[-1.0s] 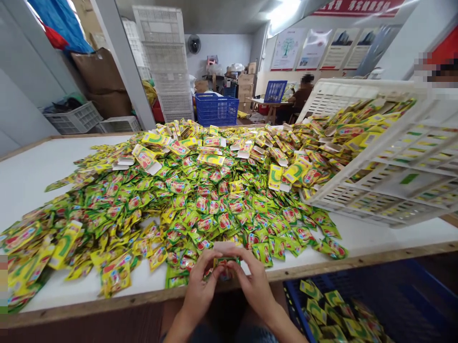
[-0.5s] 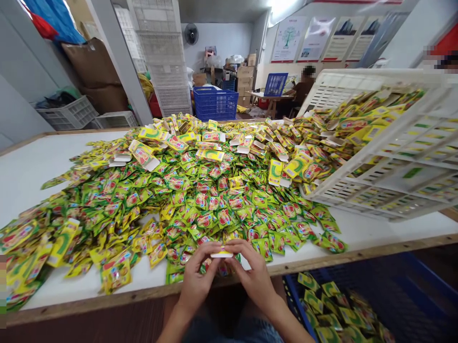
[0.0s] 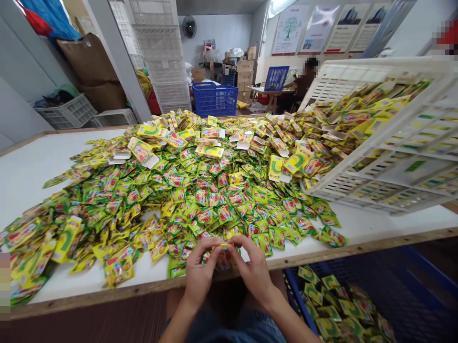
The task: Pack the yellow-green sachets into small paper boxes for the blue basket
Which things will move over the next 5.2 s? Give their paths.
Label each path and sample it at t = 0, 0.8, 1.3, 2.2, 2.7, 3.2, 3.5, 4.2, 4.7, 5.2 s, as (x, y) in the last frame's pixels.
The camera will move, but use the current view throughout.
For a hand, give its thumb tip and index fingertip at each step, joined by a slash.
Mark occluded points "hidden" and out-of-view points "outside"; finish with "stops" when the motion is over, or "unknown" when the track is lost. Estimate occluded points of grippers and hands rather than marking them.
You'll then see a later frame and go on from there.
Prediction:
small yellow-green paper box: (276, 168) (276, 168) (276, 172) (211, 251) (212, 250) (211, 250) (211, 255) (210, 255) (212, 255) (216, 255)
yellow sachet: (235, 178) (235, 178) (235, 178) (239, 176) (223, 208) (228, 212) (213, 224) (209, 231) (209, 234) (214, 249)
left hand: (219, 249)/(220, 246) (216, 256)/(218, 249) (215, 255)/(214, 244) (216, 256)/(217, 249) (216, 255)/(216, 248) (218, 254)/(216, 247) (218, 255)/(215, 250) (219, 256)/(217, 253) (222, 259)/(217, 254) (228, 257)/(224, 244)
right hand: (232, 249)/(229, 247) (281, 192)/(281, 192) (282, 180)/(278, 177) (241, 173)/(243, 174) (222, 210)/(218, 203) (226, 219)/(226, 214) (216, 231)/(218, 225) (212, 238)/(209, 232) (217, 236)/(213, 229) (217, 248)/(214, 247)

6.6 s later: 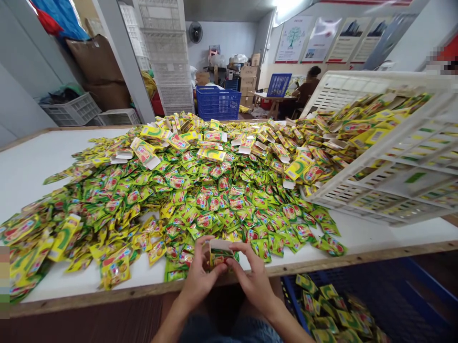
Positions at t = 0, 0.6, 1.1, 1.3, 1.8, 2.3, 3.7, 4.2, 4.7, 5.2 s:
small yellow-green paper box: (145, 153) (145, 153) (145, 153) (145, 153) (145, 153) (142, 153) (147, 266) (77, 278) (81, 277) (116, 264)
bunch of yellow sachets: hidden hidden hidden hidden hidden hidden hidden (124, 236) (122, 216) (234, 196)
left hand: (223, 264)/(217, 244) (211, 263)/(214, 251) (213, 260)/(216, 254) (213, 257)/(217, 253) (212, 260)/(210, 243) (164, 176)/(152, 165) (160, 258)/(160, 244) (88, 260)/(87, 253) (90, 265)/(84, 260) (132, 254)/(124, 251)
right hand: (232, 260)/(230, 250) (229, 258)/(224, 251) (223, 259)/(221, 252) (223, 256)/(221, 252) (246, 255)/(238, 248) (309, 267)/(304, 253) (226, 241)/(220, 236) (119, 244)/(137, 226) (120, 226)/(126, 219) (233, 208)/(235, 204)

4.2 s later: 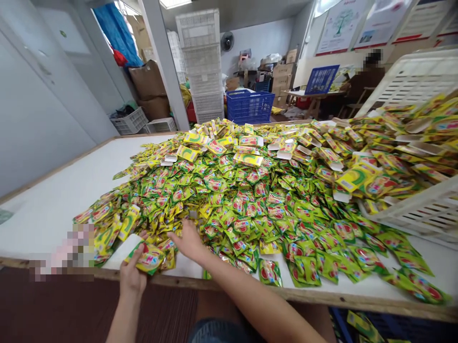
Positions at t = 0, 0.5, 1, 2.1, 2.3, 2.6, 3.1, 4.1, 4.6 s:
small yellow-green paper box: (143, 257) (144, 257) (171, 252) (269, 270) (279, 271) (281, 272) (276, 276) (273, 269) (271, 270)
bunch of yellow sachets: (174, 229) (173, 211) (278, 204) (309, 227) stops
yellow sachet: hidden hidden hidden (316, 209) (318, 212) (292, 234) (271, 246) (276, 261) hidden
left hand: (149, 244)/(147, 238) (149, 248)/(143, 243) (180, 246)/(173, 241) (267, 265)/(263, 256) (281, 267)/(272, 255) (286, 268)/(277, 258) (279, 267)/(275, 261) (277, 274)/(269, 259) (257, 267)/(253, 256)
right hand: (168, 234)/(181, 221) (168, 219)/(172, 213) (275, 216)/(276, 212) (309, 211)/(307, 211) (313, 215)/(307, 212) (288, 243)/(284, 234) (275, 256)/(269, 247) (269, 271)/(269, 270) (271, 267)/(264, 261)

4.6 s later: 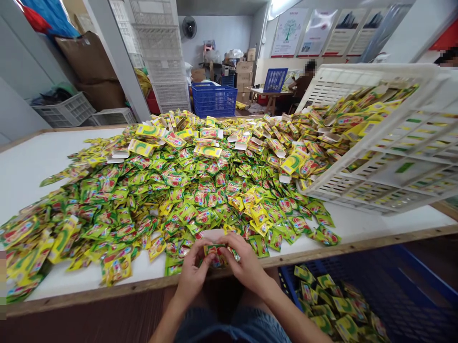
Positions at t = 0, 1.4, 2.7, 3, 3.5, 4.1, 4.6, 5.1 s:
small yellow-green paper box: (215, 252) (304, 268) hidden hidden hidden hidden hidden hidden
small yellow-green paper box: (208, 151) (208, 151) (187, 253) (190, 253) (188, 251) (190, 252) (202, 262) (208, 255)
yellow sachet: hidden hidden (251, 195) (250, 190) (208, 212) (204, 225) (201, 232) (215, 237)
left hand: (212, 252)/(210, 244) (198, 249)/(201, 242) (195, 251)/(195, 243) (196, 251)/(196, 244) (196, 253)/(195, 245) (194, 252)/(195, 245) (211, 256)/(209, 254) (219, 253)/(216, 246)
right hand: (223, 249)/(217, 245) (289, 239)/(286, 237) (246, 198)/(253, 198) (240, 192)/(246, 192) (206, 209)/(209, 211) (207, 221)/(209, 215) (202, 231)/(196, 226) (213, 240)/(212, 234)

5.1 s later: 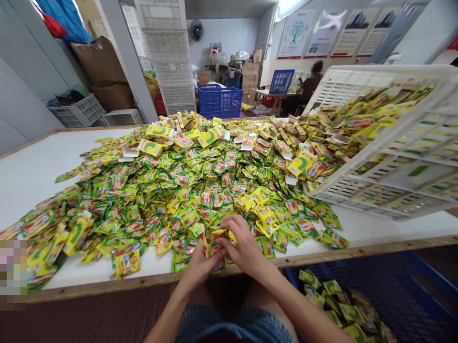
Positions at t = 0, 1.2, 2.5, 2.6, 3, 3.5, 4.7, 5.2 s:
small yellow-green paper box: (214, 253) (215, 254) (238, 261) (254, 264) hidden hidden hidden hidden
small yellow-green paper box: (249, 141) (249, 141) (249, 141) (249, 141) (249, 141) (248, 142) (199, 266) (201, 268)
yellow sachet: hidden hidden hidden hidden hidden hidden (244, 203) (205, 193)
left hand: (226, 251)/(222, 244) (211, 254)/(210, 247) (206, 253)/(208, 239) (203, 251)/(204, 239) (200, 244)/(205, 239) (197, 244)/(199, 238) (201, 248)/(201, 238) (203, 250)/(203, 242)
right hand: (220, 238)/(219, 232) (221, 249)/(215, 247) (249, 252)/(240, 250) (262, 252)/(254, 250) (268, 192)/(265, 186) (252, 146)/(247, 147) (242, 201)/(245, 193) (204, 201)/(203, 195)

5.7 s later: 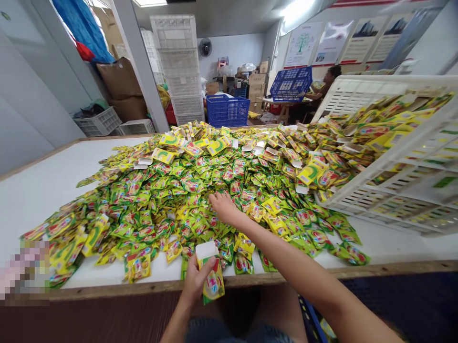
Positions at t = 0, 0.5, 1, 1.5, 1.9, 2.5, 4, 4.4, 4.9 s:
small yellow-green paper box: (211, 274) (211, 260) (223, 261) (224, 261) (225, 263) (226, 265) (230, 260) (225, 268) (229, 268)
yellow sachet: (214, 201) (234, 207) (223, 246) (225, 244) (225, 247) (222, 250) hidden hidden hidden
left hand: (215, 258)/(213, 248) (219, 249)/(217, 240) (240, 257)/(234, 256) (237, 257)/(230, 250) (240, 260)/(234, 254) (242, 262)/(237, 261) (235, 260)/(225, 245) (222, 265)/(221, 263) (221, 269)/(225, 262)
right hand: (216, 208)/(211, 204) (232, 211)/(230, 207) (233, 250)/(226, 246) (229, 245)/(225, 241) (229, 248)/(226, 244) (228, 247)/(225, 251) (241, 264)/(240, 255) (236, 263)/(228, 259) (232, 269)/(228, 260)

